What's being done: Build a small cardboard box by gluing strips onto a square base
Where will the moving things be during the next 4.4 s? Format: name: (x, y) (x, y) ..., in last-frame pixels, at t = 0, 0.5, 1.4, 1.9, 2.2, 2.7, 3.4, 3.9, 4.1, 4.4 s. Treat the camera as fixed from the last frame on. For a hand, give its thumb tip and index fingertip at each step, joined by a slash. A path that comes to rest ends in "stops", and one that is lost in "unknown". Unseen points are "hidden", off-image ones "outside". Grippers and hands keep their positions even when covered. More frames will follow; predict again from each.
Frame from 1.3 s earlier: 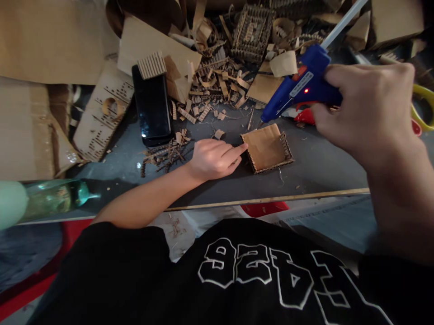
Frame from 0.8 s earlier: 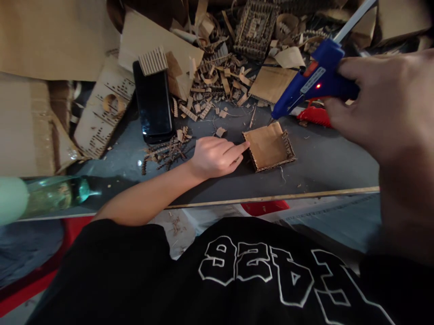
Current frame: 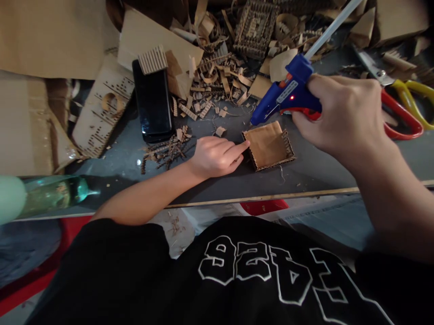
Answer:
blue hot glue gun: (288, 91) (291, 89) (315, 77) (345, 48) (325, 69) (332, 69) stops
thin corrugated cardboard strip: hidden hidden hidden (233, 153) (228, 123) (246, 131) (256, 129) stops
left hand: (238, 147)/(248, 145) (237, 147)/(248, 144) (236, 146)/(248, 145) (237, 161)/(250, 139) (226, 134)/(236, 113) (241, 143)/(241, 101) (250, 144)/(246, 129) (247, 145)/(252, 130) stops
right hand: (300, 111)/(303, 107) (305, 112)/(311, 106) (326, 101)/(335, 95) (323, 93)/(340, 74) (317, 94)/(351, 64) (259, 117)/(251, 128) (264, 120)/(257, 122) (266, 121)/(253, 126) (269, 112)/(259, 112) (266, 120)/(256, 125)

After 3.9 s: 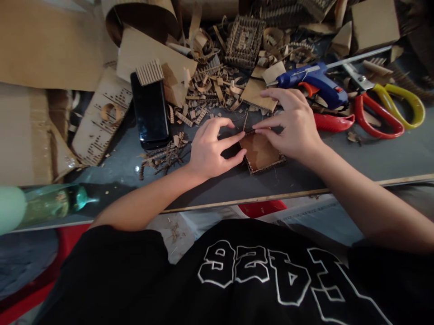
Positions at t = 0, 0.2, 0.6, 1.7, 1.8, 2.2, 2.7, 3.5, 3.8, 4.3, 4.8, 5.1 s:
left hand: (241, 149)/(245, 134) (241, 149)/(245, 133) (242, 149)/(245, 134) (232, 143)/(237, 139) (231, 144)/(237, 144) (238, 149)/(246, 151) (239, 148)/(244, 152) (243, 152)/(246, 155) (237, 151)/(246, 153) (238, 149)/(244, 148) (239, 148)/(245, 148) (232, 144)/(242, 142)
right hand: (258, 126)/(246, 130) (260, 118)/(251, 117) (259, 125)/(249, 129) (282, 142)/(289, 143) unknown

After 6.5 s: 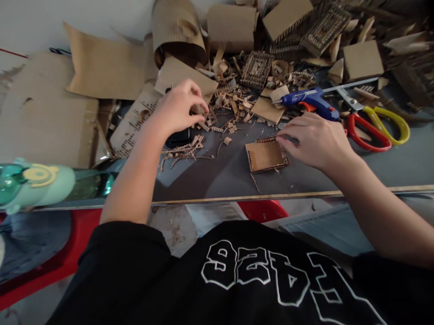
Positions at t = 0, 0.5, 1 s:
thin corrugated cardboard strip: hidden (240, 129) (257, 140)
left hand: (208, 118)/(207, 114) (231, 129)/(227, 127) (240, 144)/(244, 142)

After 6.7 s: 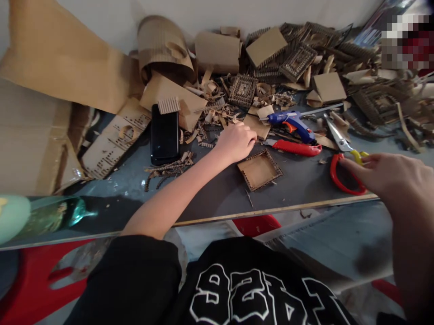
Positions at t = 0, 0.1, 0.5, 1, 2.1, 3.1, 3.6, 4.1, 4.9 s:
blue hot glue gun: (290, 121) (290, 121) (290, 119) (288, 110) (291, 122) (264, 138) (265, 137) (264, 138) (293, 112)
pale curved cardboard scrap: (265, 112) (265, 112) (265, 112) (265, 112) (236, 132) stops
left hand: (254, 141)/(254, 144) (255, 143)/(254, 145) (233, 138)/(237, 137) (261, 195)/(262, 197) (241, 143)/(232, 148) (261, 188)/(251, 178) (261, 188)/(250, 178) (261, 188)/(250, 178) (258, 197)/(249, 176)

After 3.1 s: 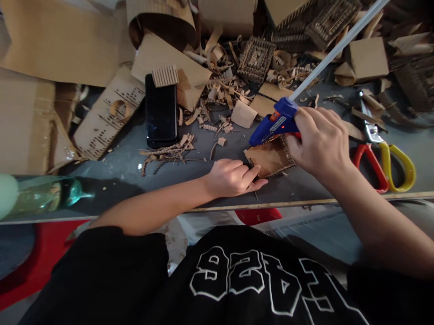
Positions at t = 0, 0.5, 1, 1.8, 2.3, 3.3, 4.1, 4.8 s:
blue hot glue gun: (278, 122) (280, 121) (279, 121) (316, 90) (306, 102) stops
thin corrugated cardboard strip: hidden hidden hidden (254, 181) (241, 134) (255, 143) stops
left hand: (268, 181)/(258, 168) (268, 181)/(257, 168) (269, 180)/(257, 169) (266, 192)/(257, 166) (239, 136)/(242, 131) (243, 143)/(247, 145) (245, 143)/(248, 144) (235, 144)/(245, 144)
right hand: (289, 131)/(280, 112) (297, 125)/(287, 107) (298, 122)/(287, 104) (301, 113)/(324, 95) (280, 126)/(274, 119) (265, 138)/(258, 144) stops

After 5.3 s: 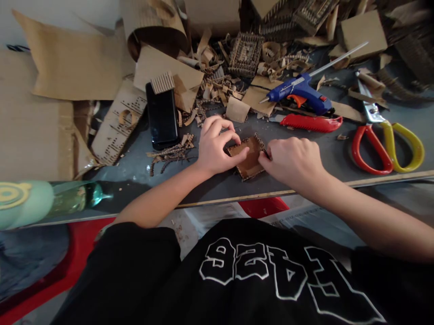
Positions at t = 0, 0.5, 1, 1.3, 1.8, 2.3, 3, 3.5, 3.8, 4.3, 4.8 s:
left hand: (248, 145)/(236, 144) (222, 130)/(222, 128) (211, 123)/(218, 120) (209, 93)/(215, 91) (205, 121)/(211, 118) (208, 115)/(213, 112) (193, 123)/(195, 129) (202, 114)/(206, 117) (217, 88)/(225, 81) (216, 74)/(211, 82) unknown
right hand: (264, 153)/(271, 159) (279, 126)/(294, 139) (283, 120)/(296, 129) (285, 119)/(298, 128) (314, 108)/(325, 106) (320, 103)/(326, 100) (314, 109)/(321, 103) (312, 110)/(318, 107) (312, 109)/(316, 108) (309, 109)/(312, 110) (305, 112)/(310, 113)

